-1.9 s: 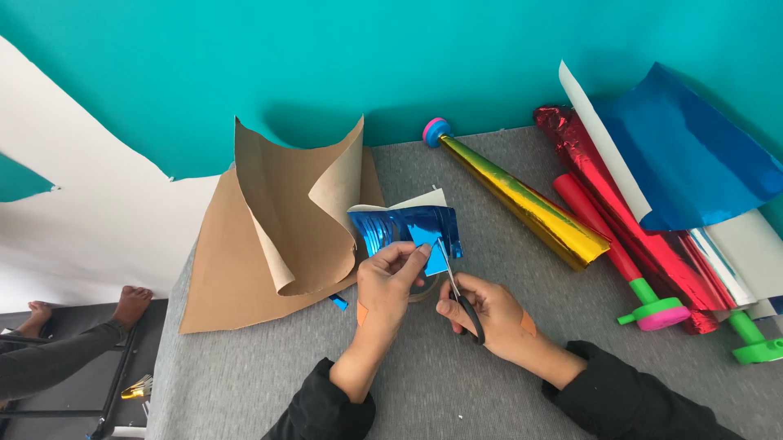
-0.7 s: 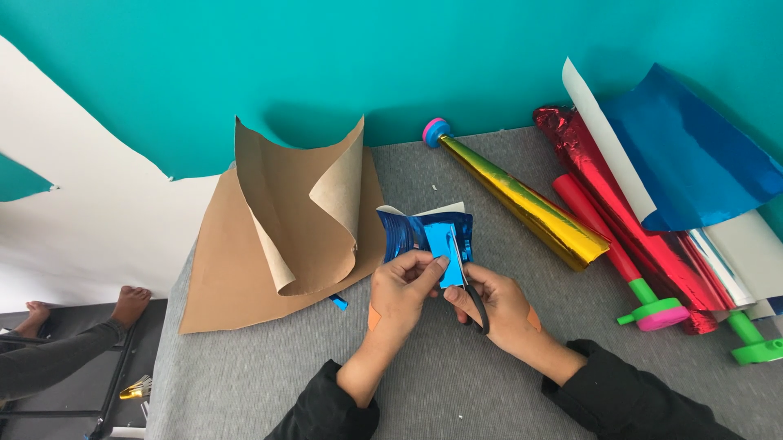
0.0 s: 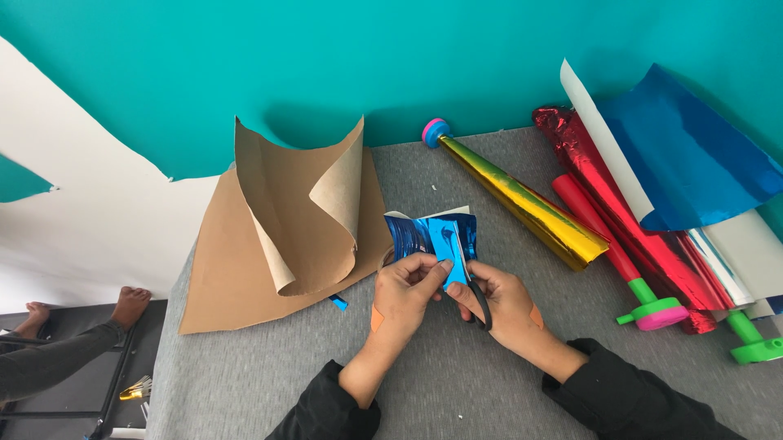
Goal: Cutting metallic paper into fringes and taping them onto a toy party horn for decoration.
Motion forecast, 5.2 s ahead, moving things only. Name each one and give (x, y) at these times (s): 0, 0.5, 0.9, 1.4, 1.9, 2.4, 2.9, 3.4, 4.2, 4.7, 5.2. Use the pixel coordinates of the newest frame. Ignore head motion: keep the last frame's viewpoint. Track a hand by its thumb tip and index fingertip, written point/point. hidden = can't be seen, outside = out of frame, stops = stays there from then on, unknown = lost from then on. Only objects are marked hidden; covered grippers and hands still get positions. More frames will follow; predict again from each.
blue metallic fringed paper strip: (432, 238) (424, 232) (401, 221) (403, 225) (404, 225) (410, 228) (415, 231) (420, 236) (433, 239) (433, 237) (400, 224)
black-handled scissors: (470, 282) (463, 287) (452, 301) (453, 298) (454, 296) (456, 295) (458, 291) (459, 289) (468, 283) (466, 287) (453, 301)
left hand: (445, 266)/(445, 273) (434, 256)/(436, 260) (414, 246)/(417, 244) (421, 248)/(422, 247) (421, 249)/(422, 247) (427, 253)/(428, 250) (432, 256)/(433, 258) (438, 263)/(439, 266) (451, 270)/(451, 278) (443, 262)/(443, 268) (419, 249)/(420, 249)
right hand: (443, 283)/(449, 289) (442, 288)/(442, 291) (435, 317)/(439, 311) (437, 313)/(439, 309) (438, 312)/(440, 310) (437, 312)/(442, 308) (438, 307)/(444, 305) (439, 305)/(442, 302) (445, 286)/(452, 290) (443, 290)/(447, 290) (436, 319)/(440, 312)

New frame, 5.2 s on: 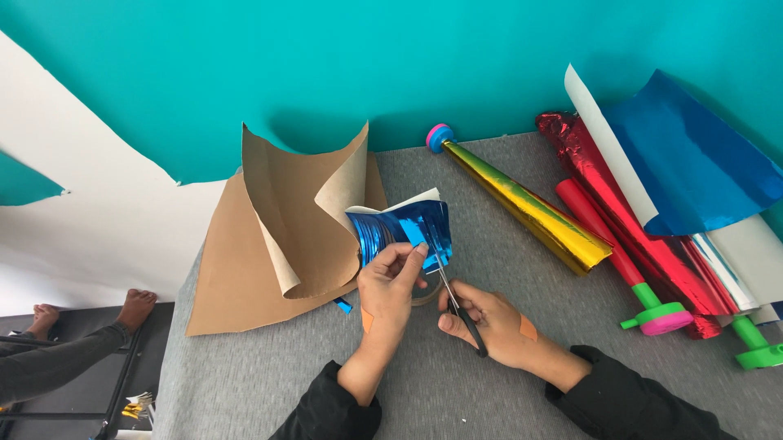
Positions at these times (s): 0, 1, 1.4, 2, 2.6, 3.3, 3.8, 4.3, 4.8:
blue metallic fringed paper strip: (404, 227) (413, 226) (414, 227) (420, 233) (429, 236) (442, 240) (442, 240) (410, 220) (407, 223)
black-handled scissors: (455, 304) (456, 296) (458, 299) (460, 296) (462, 292) (470, 288) (471, 288) (456, 303) (454, 305)
left hand: (422, 253)/(423, 252) (423, 249)/(428, 244) (430, 259)/(423, 240) (437, 264)/(430, 247) (443, 270)/(437, 250) (458, 279)/(450, 262) (458, 279)/(451, 261) (419, 251)/(412, 233) (423, 253)/(414, 237)
right hand: (439, 322)/(442, 315) (439, 317)/(447, 314) (440, 315)/(444, 313) (440, 310)/(444, 310) (441, 307)/(446, 305) (447, 288)/(451, 293) (447, 289)/(452, 292) (441, 320)/(442, 315) (437, 325)/(441, 316)

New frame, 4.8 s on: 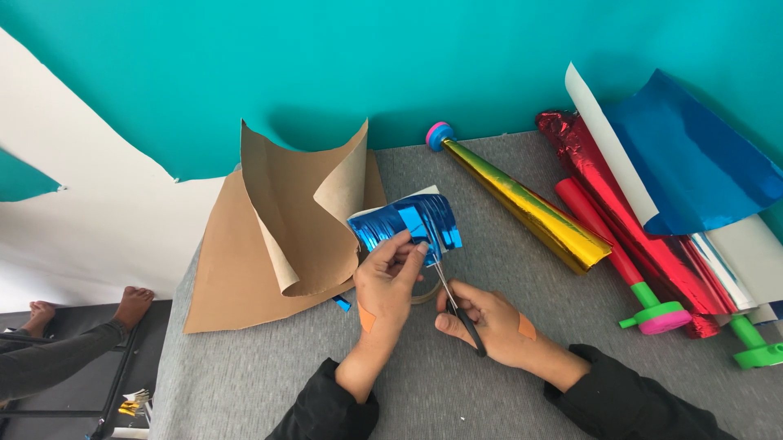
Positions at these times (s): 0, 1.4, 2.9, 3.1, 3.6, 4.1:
blue metallic fringed paper strip: (407, 221) (414, 223) (426, 232) (430, 233) (441, 238) (446, 239)
black-handled scissors: (454, 304) (456, 298) (461, 294) (462, 293) (468, 290) (471, 286)
left hand: (423, 252)/(414, 235) (423, 256)/(420, 235) (442, 269)/(429, 234) (445, 272)/(434, 234) (454, 280)/(444, 243) (456, 286)/(449, 246)
right hand: (437, 324)/(441, 315) (438, 317)/(444, 314) (441, 307)/(444, 309) (443, 304)/(445, 307) (449, 297)/(450, 301) (447, 285)/(448, 288)

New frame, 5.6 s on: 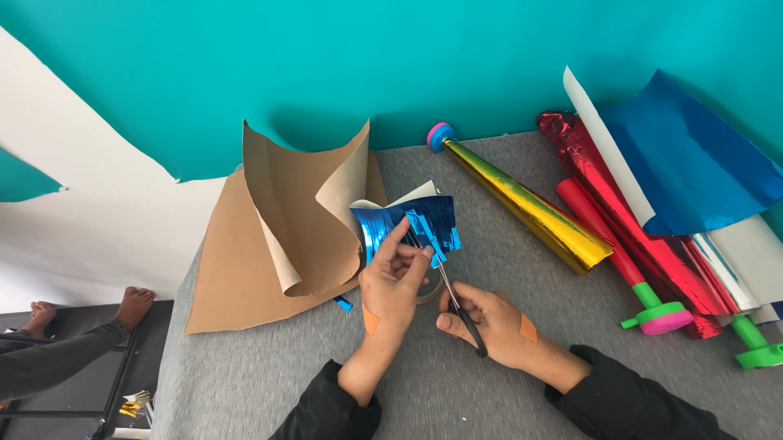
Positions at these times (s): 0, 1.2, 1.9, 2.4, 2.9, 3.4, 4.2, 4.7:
blue metallic fringed paper strip: (406, 220) (404, 221) (411, 217) (412, 217) (412, 217) (417, 217) (425, 225) (428, 227)
left hand: (425, 253)/(405, 219) (427, 254)/(407, 224) (429, 261)/(412, 219) (432, 262)/(412, 218) (432, 264)/(412, 218) (437, 265)/(417, 219) (446, 273)/(425, 223) (441, 270)/(427, 225)
right hand: (438, 324)/(444, 315) (439, 323)/(447, 314) (439, 321)/(446, 312) (439, 321)/(447, 311) (439, 320)/(446, 311) (440, 317)/(449, 312) (443, 315)/(451, 308) (443, 308)/(453, 306)

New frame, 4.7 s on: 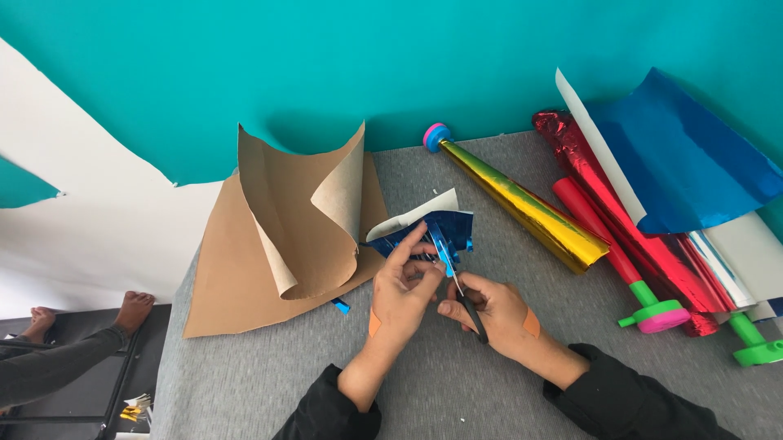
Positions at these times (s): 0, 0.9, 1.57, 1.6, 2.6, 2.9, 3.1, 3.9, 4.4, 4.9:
blue metallic fringed paper strip: (425, 226) (426, 233) (430, 236) (430, 236) (434, 236) (433, 236) (436, 238) (437, 236) (436, 236) (407, 221)
black-handled scissors: (460, 293) (458, 295) (460, 291) (460, 291) (459, 292) (460, 293) (461, 292) (465, 290) (466, 289) (483, 292)
left hand: (438, 270)/(423, 225) (436, 268)/(427, 232) (442, 271)/(432, 234) (442, 271)/(432, 235) (442, 268)/(436, 235) (443, 271)/(434, 237) (446, 274)/(437, 239) (449, 278)/(438, 241) (451, 278)/(437, 241) (423, 255)/(406, 222)
right hand: (440, 307)/(450, 306) (437, 309)/(448, 305) (438, 303)/(449, 302) (438, 303)/(449, 302) (437, 304)/(450, 298) (440, 303)/(451, 298) (443, 302)/(452, 298) (443, 299)/(450, 294) (442, 299)/(452, 296) (459, 307)/(479, 265)

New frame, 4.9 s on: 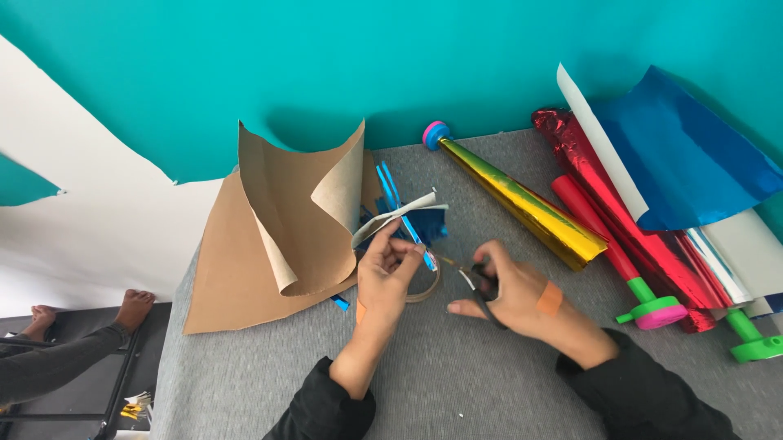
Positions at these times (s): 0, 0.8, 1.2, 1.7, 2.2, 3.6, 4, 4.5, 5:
blue metallic fringed paper strip: (404, 220) (415, 231) (425, 240) (454, 232) (454, 206) (531, 270) (510, 287) (469, 291) (475, 259)
black-handled scissors: (480, 291) (471, 265) stops
left hand: (420, 253)/(403, 221) (424, 265)/(420, 233) (433, 269)/(438, 250) (416, 251)/(422, 266) (365, 235)/(371, 228) (486, 348)/(489, 338) (491, 326)/(469, 272) (422, 259)/(421, 260) (375, 246)/(381, 251)
right hand: (456, 306)/(477, 264) (478, 293)/(480, 260) (462, 266)/(461, 246) (492, 227)/(497, 227) (538, 202)/(540, 192) (559, 220)/(563, 200) (513, 257)/(504, 200) (479, 296)/(472, 253) (544, 249)/(531, 236)

